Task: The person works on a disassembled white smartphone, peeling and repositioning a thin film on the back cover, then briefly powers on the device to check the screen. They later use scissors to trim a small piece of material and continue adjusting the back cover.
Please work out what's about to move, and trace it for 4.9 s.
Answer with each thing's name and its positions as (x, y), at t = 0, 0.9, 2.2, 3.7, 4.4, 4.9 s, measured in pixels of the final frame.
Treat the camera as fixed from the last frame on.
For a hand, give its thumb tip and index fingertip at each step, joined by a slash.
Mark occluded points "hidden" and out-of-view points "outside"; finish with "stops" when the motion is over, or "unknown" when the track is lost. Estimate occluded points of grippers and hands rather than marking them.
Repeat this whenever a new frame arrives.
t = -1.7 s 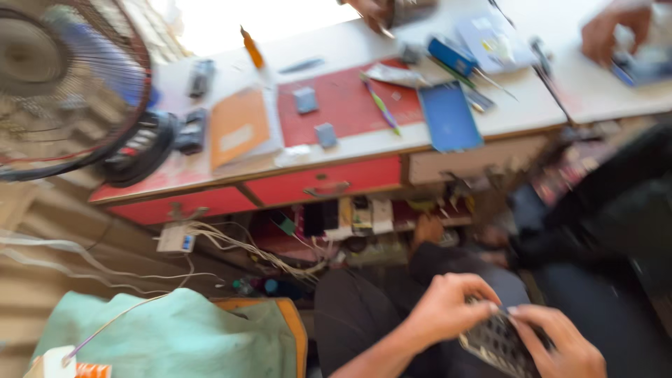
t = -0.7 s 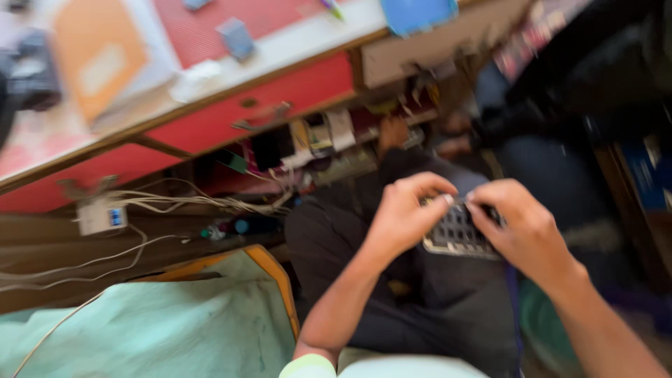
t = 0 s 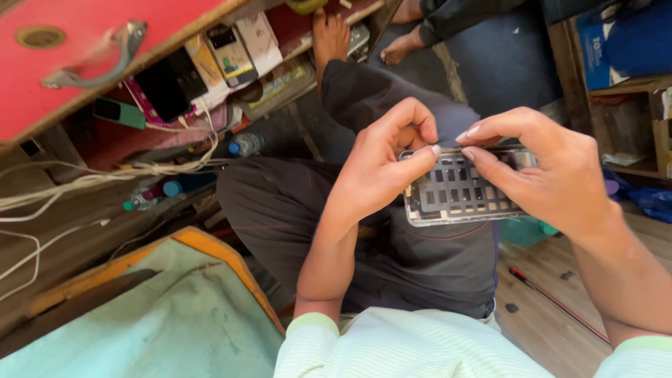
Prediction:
phone back cover with grid-patterned lining: (470, 186) (475, 180) (457, 189) (464, 196) (460, 198) (450, 202)
left hand: (436, 152)/(429, 140) (441, 149)/(429, 138) (428, 159)/(415, 152) (439, 165)/(427, 153) (439, 169)/(427, 155) (437, 170)/(430, 148)
right hand: (469, 153)/(480, 131) (468, 143)/(472, 132) (448, 154)/(452, 151) (454, 163)/(458, 147) (456, 171)/(462, 154) (451, 182)/(453, 166)

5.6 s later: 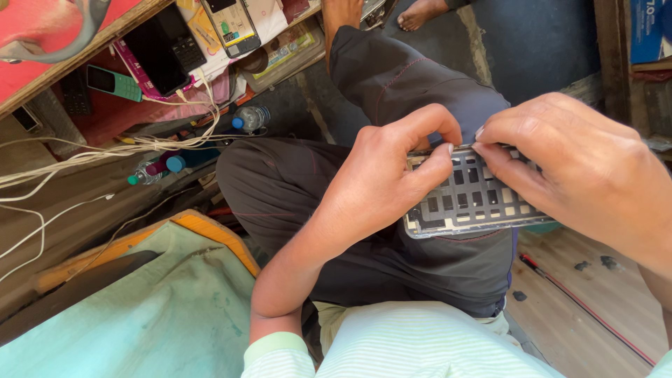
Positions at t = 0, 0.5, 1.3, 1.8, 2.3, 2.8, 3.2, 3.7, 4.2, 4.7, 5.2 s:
phone back cover with grid-patterned lining: (478, 190) (479, 186) (488, 184) (493, 181) (497, 178) (501, 179) (498, 178) (491, 172) (487, 173) stops
left hand: (450, 153)/(452, 140) (455, 150)/(452, 134) (466, 138)/(457, 126) (466, 137)/(458, 127) (467, 136)/(456, 126) (469, 132)/(457, 123) (467, 131)/(457, 121) (459, 127)/(455, 114) (449, 130)/(442, 119) (439, 131)/(436, 115) (429, 135)/(436, 120)
right hand: (483, 154)/(490, 135) (485, 153)/(486, 137) (481, 144)/(492, 127) (480, 140)/(488, 120) (483, 133)/(491, 109) (487, 126)/(494, 99) (492, 127)/(493, 99) (484, 133)/(490, 109) (475, 136)/(483, 113) (468, 139)/(475, 118) (463, 137)/(478, 128)

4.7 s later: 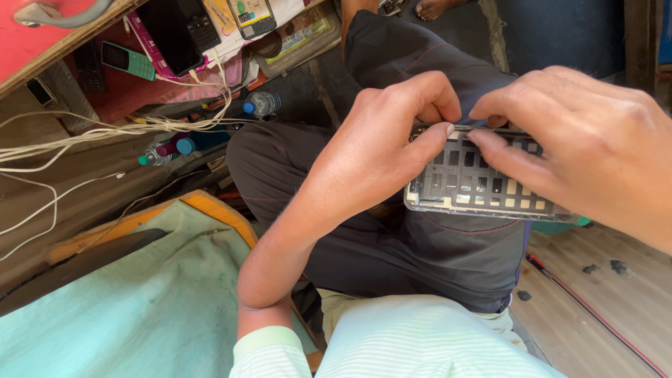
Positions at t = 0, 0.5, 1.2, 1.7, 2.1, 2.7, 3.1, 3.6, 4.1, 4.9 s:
phone back cover with grid-patterned lining: (489, 173) (495, 174) (498, 177) (497, 178) (501, 180) (499, 182) (501, 182) (500, 182) (510, 187) (512, 191)
left hand: (450, 129)/(448, 112) (440, 132)/(449, 118) (450, 132)/(446, 109) (447, 130)/(441, 108) (449, 131)/(443, 109) (461, 130)/(450, 101) (459, 131)/(450, 110) (454, 130)/(453, 108) (463, 122)/(460, 95) (459, 125)/(452, 100)

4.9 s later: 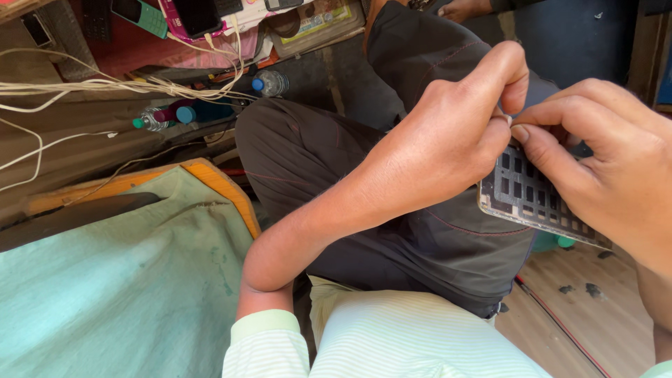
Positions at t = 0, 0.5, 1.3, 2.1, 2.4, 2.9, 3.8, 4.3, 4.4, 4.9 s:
phone back cover with grid-patterned lining: (546, 191) (550, 189) (548, 191) (552, 197) (550, 197) (537, 199) (537, 199) (539, 204) (541, 202) (544, 203)
left hand: (506, 118)/(508, 91) (514, 115)/(514, 95) (511, 113)/(518, 89) (509, 117)/(512, 98) (510, 117)/(508, 102) (516, 136)/(515, 107) (527, 141)/(515, 126) (524, 141)/(513, 129) stops
right hand: (523, 129)/(529, 117) (520, 130)/(520, 115) (525, 131)/(523, 116) (534, 135)/(536, 123) (533, 140)/(533, 127) (551, 149)/(552, 127) (552, 141)/(581, 118) (542, 147)/(568, 125) (541, 148)/(566, 127) (544, 152)/(564, 133)

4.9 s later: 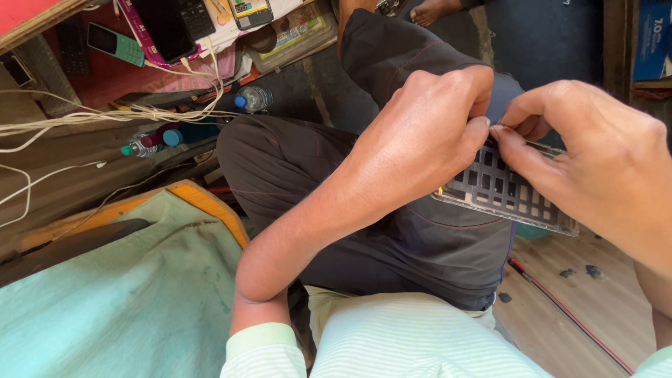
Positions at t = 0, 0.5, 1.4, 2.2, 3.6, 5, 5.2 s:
phone back cover with grid-patterned lining: (509, 181) (512, 180) (449, 197) (247, 72) (255, 78) hidden hidden
white smartphone with exposed back: (251, 12) (251, 12) (251, 12) (251, 12) (259, 47) (344, 103) (350, 114)
left hand: (480, 122)/(469, 114) (478, 119)/(469, 117) (436, 145)/(427, 118) (245, 51)/(254, 28) (199, 64)/(249, 33) (332, 106)/(353, 87) (320, 121)/(308, 90)
right hand: (504, 133)/(518, 112) (505, 131)/(525, 106) (489, 186)/(483, 147) (267, 37)/(270, 34) (254, 68)/(248, 44) (368, 108)/(358, 87) (380, 122)/(375, 99)

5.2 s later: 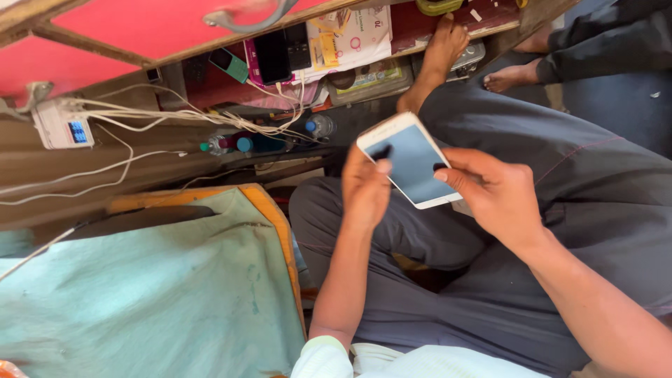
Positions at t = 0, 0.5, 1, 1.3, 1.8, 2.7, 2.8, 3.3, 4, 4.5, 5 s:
phone back cover with grid-patterned lining: hidden hidden (435, 167) (420, 178) (421, 185) hidden hidden hidden hidden hidden hidden
white smartphone with exposed back: (412, 161) (414, 173) (435, 175) (417, 188) (420, 196) (333, 233) (334, 235) (339, 232) (342, 230) (344, 230) (381, 233)
left hand: (385, 162)/(379, 134) (365, 160)/(370, 142) (424, 187)/(418, 163) (403, 196)/(404, 171) (408, 200)/(413, 172) (379, 239)/(378, 243) (382, 239)/(379, 244) (384, 241)/(380, 249) (386, 236)/(384, 242) (389, 236)/(384, 245) (387, 221)/(379, 212)
right hand: (440, 175)/(440, 153) (442, 182)/(445, 157) (457, 170)/(470, 149) (448, 191)/(456, 158) (444, 186)/(449, 177) (404, 242)/(404, 229) (405, 244)/(404, 230) (403, 251)/(408, 231) (409, 241)/(409, 229) (407, 240)/(414, 228) (408, 220)/(407, 219)

